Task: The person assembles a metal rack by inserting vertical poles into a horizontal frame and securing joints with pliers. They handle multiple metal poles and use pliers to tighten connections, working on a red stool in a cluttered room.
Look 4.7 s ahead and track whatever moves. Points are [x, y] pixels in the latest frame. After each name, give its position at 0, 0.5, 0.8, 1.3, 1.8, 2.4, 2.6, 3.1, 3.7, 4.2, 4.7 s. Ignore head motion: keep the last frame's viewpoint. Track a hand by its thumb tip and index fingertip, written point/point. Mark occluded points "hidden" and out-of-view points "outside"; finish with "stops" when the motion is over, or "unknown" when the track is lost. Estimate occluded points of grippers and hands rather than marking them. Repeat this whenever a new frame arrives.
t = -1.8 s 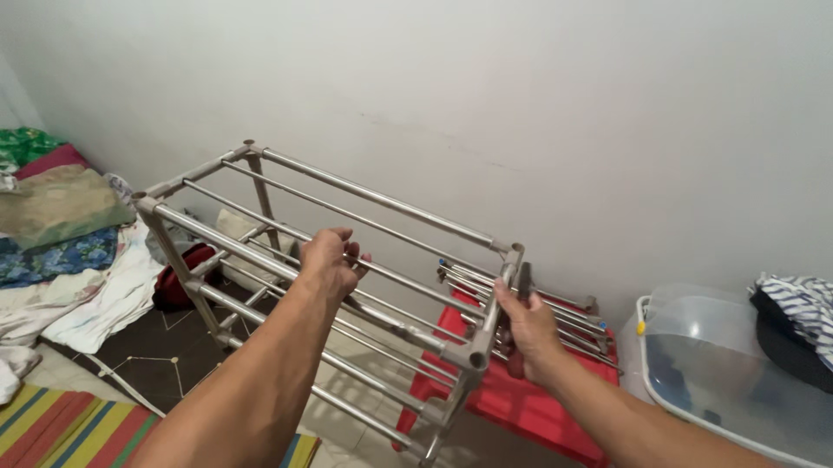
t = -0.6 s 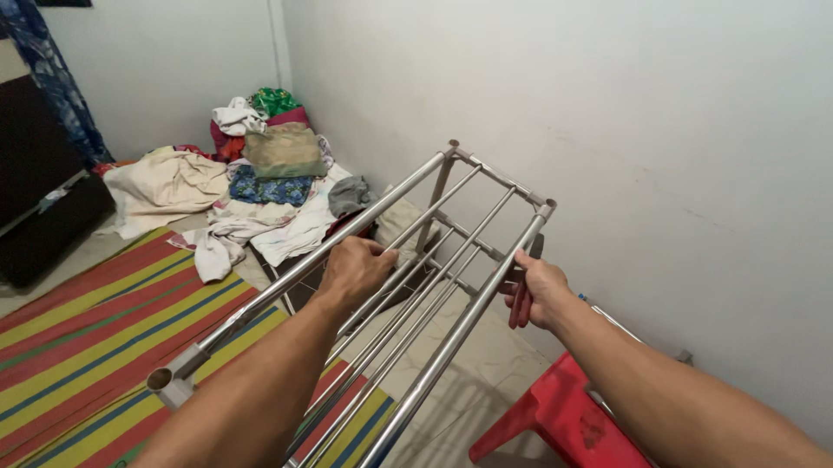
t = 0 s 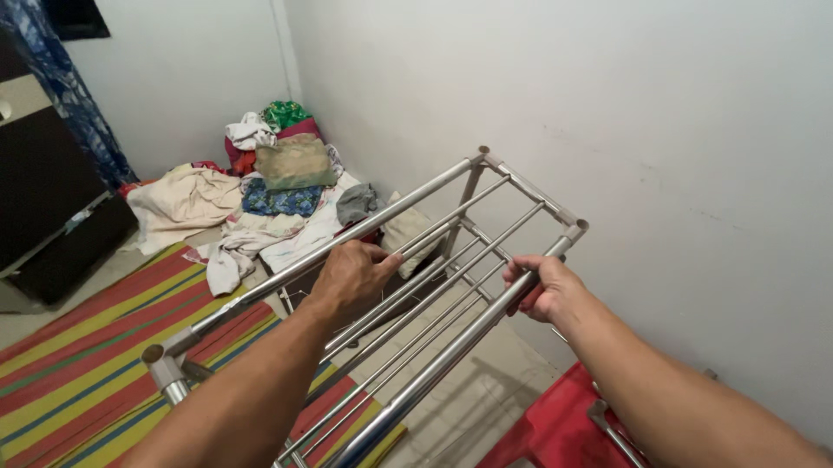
metal tube rack: [397, 299] [423, 280] [428, 261] [417, 242] [436, 235] [443, 237] [441, 240] [435, 244] [446, 263] [451, 270] [453, 275]
red-handled pliers: [528, 294] [550, 289] [540, 285] [524, 298] [522, 283] [519, 286] [510, 290] [510, 317] [512, 332] [518, 336] [509, 340]
left hand: [401, 255]/[391, 257] [431, 240]/[419, 240] [431, 226]/[422, 227] [434, 202]/[428, 205] [453, 203]/[446, 203] [449, 246]/[462, 202] [441, 249]/[455, 210] [435, 250]/[456, 222] [444, 265]/[463, 242] [454, 268]/[472, 252] [452, 285]/[464, 275]
right hand: [518, 253]/[517, 264] [543, 233]/[551, 259] [534, 247]/[544, 259] [525, 270]/[514, 276] [526, 255]/[523, 247] [524, 262]/[525, 253] [518, 265]/[519, 261] [522, 290]/[514, 299] [526, 310]/[518, 317] [530, 318]/[523, 322] [519, 325]/[511, 326]

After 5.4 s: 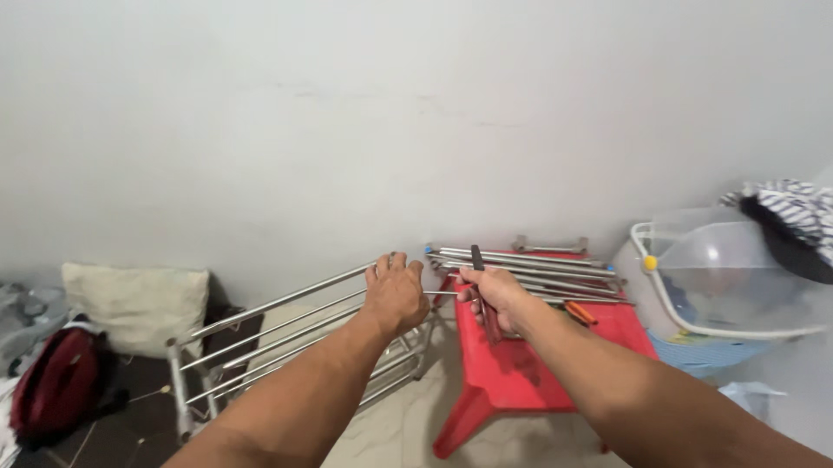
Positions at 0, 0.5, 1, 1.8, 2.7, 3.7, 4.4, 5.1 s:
red-handled pliers: [485, 296] [614, 272] [658, 247] [628, 256] [658, 229] [618, 272] [590, 257] [570, 254]
left hand: [420, 301]/[415, 270] [523, 274]/[519, 250] [571, 244]/[571, 215] [495, 255]/[492, 231] [518, 248]/[510, 227] [554, 272]/[541, 254] [535, 279]/[525, 263] [529, 268]/[521, 253]
right hand: [464, 269]/[462, 282] [590, 262]/[592, 267] [635, 244]/[634, 241] [633, 264]/[614, 243] [643, 231]/[639, 233] [605, 272]/[603, 271] [581, 260]/[579, 254] [562, 256]/[559, 246]

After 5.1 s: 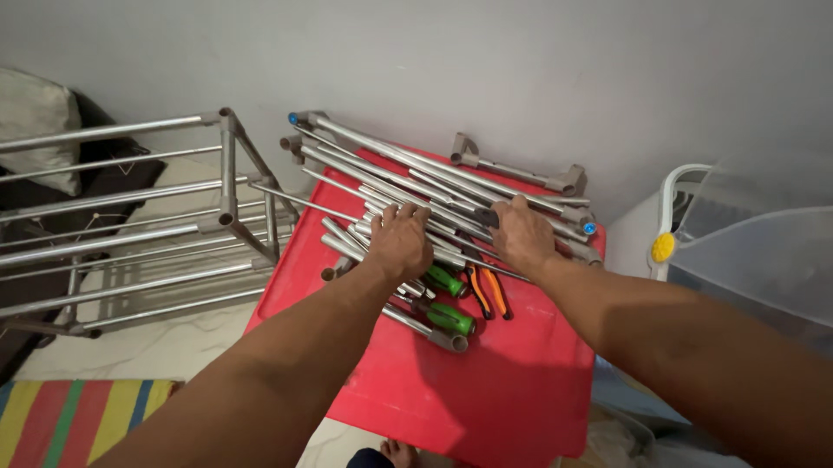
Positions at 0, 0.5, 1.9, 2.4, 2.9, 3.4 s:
red-handled pliers: [505, 230] [499, 222] [559, 214] [652, 281] outside hidden
metal pole with gray end connectors: [436, 198] [437, 196] [369, 188] [278, 240] [164, 218] [211, 175]
left hand: [416, 239]/[424, 209] [409, 250]/[414, 220] [333, 250]/[299, 210] outside/[127, 421] unknown
right hand: [490, 229]/[495, 212] [488, 226]/[499, 211] [508, 230]/[529, 186] [509, 342]/[547, 239] outside/[195, 349] unknown

